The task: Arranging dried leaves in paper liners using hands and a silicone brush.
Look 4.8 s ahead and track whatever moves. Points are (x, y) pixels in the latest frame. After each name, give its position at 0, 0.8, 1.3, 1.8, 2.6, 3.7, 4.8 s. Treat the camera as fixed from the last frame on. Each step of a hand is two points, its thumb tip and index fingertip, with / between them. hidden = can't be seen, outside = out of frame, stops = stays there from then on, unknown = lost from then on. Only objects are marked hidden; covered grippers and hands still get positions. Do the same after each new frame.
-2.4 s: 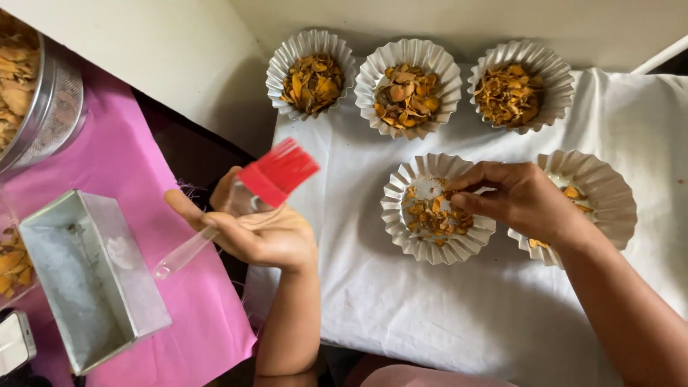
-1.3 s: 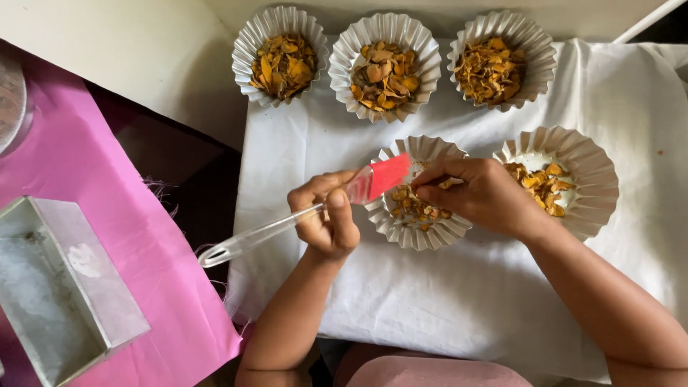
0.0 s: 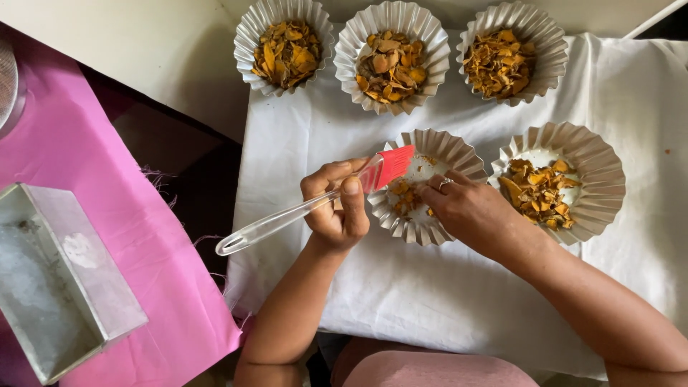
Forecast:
red silicone brush with clear handle: (323, 199) (345, 220) (339, 204) (414, 197) (386, 184) (311, 186) (334, 193)
left hand: (352, 180)/(348, 166) (373, 205)/(367, 191) (371, 190)/(362, 176) (439, 202)/(433, 192) (404, 183)/(398, 183) (345, 165)/(342, 166) (368, 178)/(364, 174)
right hand: (428, 198)/(427, 197) (443, 183)/(436, 174) (542, 189)/(537, 182) (493, 180)/(487, 166) (466, 182)/(458, 171) (411, 187)/(413, 164) (437, 172)/(435, 162)

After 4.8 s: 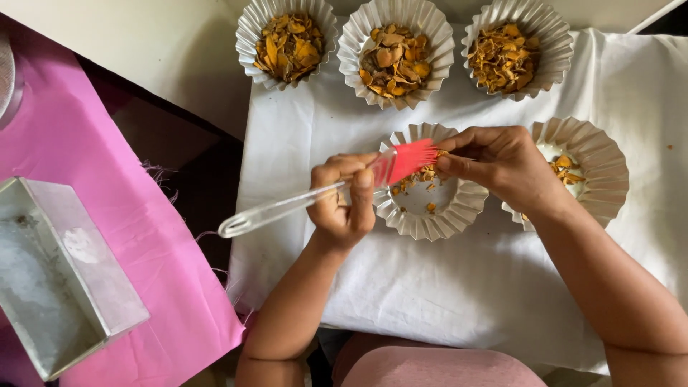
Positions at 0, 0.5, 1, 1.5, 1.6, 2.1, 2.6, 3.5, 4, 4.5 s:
red silicone brush with clear handle: (338, 186) (346, 179) (382, 182) (325, 178) (314, 178) (321, 177) (328, 174) (336, 184) (343, 177) (383, 181)
left hand: (371, 171)/(367, 167) (382, 170)/(378, 155) (419, 184)/(413, 172) (369, 161)/(363, 157) (353, 157)/(347, 156) (356, 156)/(351, 155) (366, 157)/(361, 153) (372, 170)/(366, 160) (384, 169)/(381, 155) (415, 186)/(413, 181)
right hand: (439, 166)/(438, 156) (544, 179)/(538, 177) (529, 167)/(526, 155) (417, 181)/(417, 155) (399, 188)/(401, 159) (398, 182)/(403, 164) (418, 179)/(416, 177) (482, 168)/(471, 156) (550, 153)/(545, 148) (486, 166)/(474, 157)

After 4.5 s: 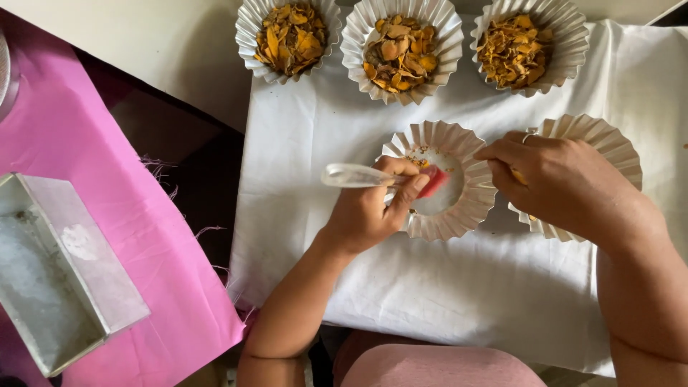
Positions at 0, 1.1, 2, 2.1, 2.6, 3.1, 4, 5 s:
red silicone brush with clear handle: (387, 180) (311, 169) (347, 177) (347, 175) (405, 183) (347, 174) (318, 170) (342, 179)
left hand: (421, 186)/(418, 180) (349, 147)/(345, 144) (379, 169)/(373, 156) (377, 166)/(373, 150) (430, 191)/(423, 188) (384, 166)/(381, 149) (359, 149)/(353, 143) (372, 169)/(362, 161)
right hand: (494, 165)/(483, 155) (393, 183)/(390, 165) (455, 153)/(446, 142) (460, 152)/(451, 142) (572, 154)/(571, 150) (541, 151)/(553, 145) (404, 177)/(402, 175) (455, 145)/(489, 137)

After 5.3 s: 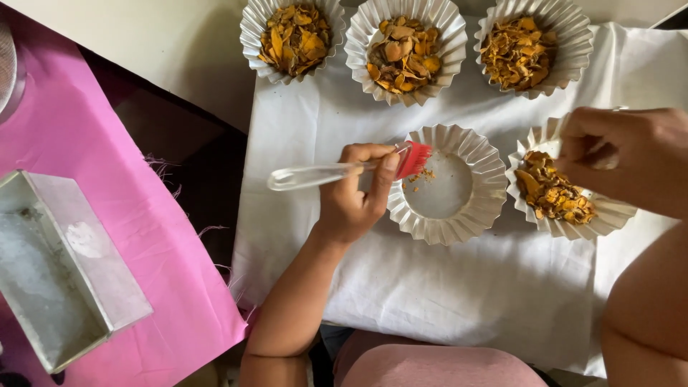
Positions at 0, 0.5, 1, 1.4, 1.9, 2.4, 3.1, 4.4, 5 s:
red silicone brush with clear handle: (355, 169) (365, 170) (383, 187) (342, 185) (340, 183) (328, 190) (336, 181) (325, 188) (312, 196)
fluted silver baking cup: (446, 184) (446, 184) (429, 170) (429, 171) (429, 170) (429, 170) (429, 170) hidden hidden
left hand: (389, 163)/(387, 149) (385, 151)/(381, 149) (413, 175)/(406, 161) (378, 161)/(369, 154) (378, 160)/(371, 154) (363, 173)/(352, 163) (369, 163)/(362, 153) (358, 165)/(350, 159) (343, 164)/(336, 155)
right hand: (549, 163)/(576, 160) (517, 167)/(524, 141) (482, 175)/(485, 152) (445, 184)/(444, 174) (426, 178)/(438, 174) (439, 151)/(436, 151) (559, 159)/(549, 138) unknown

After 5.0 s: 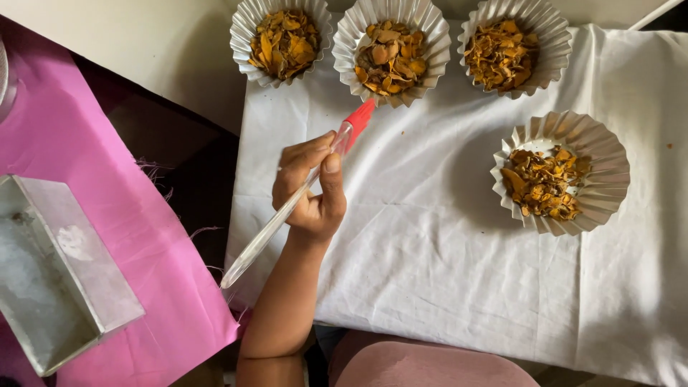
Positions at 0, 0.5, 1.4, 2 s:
red silicone brush with clear handle: (303, 189) (307, 109) (378, 101) (367, 107)
left hand: (333, 158)/(327, 150) (326, 115)/(324, 83) (345, 122)/(396, 100) (333, 109)/(379, 80)

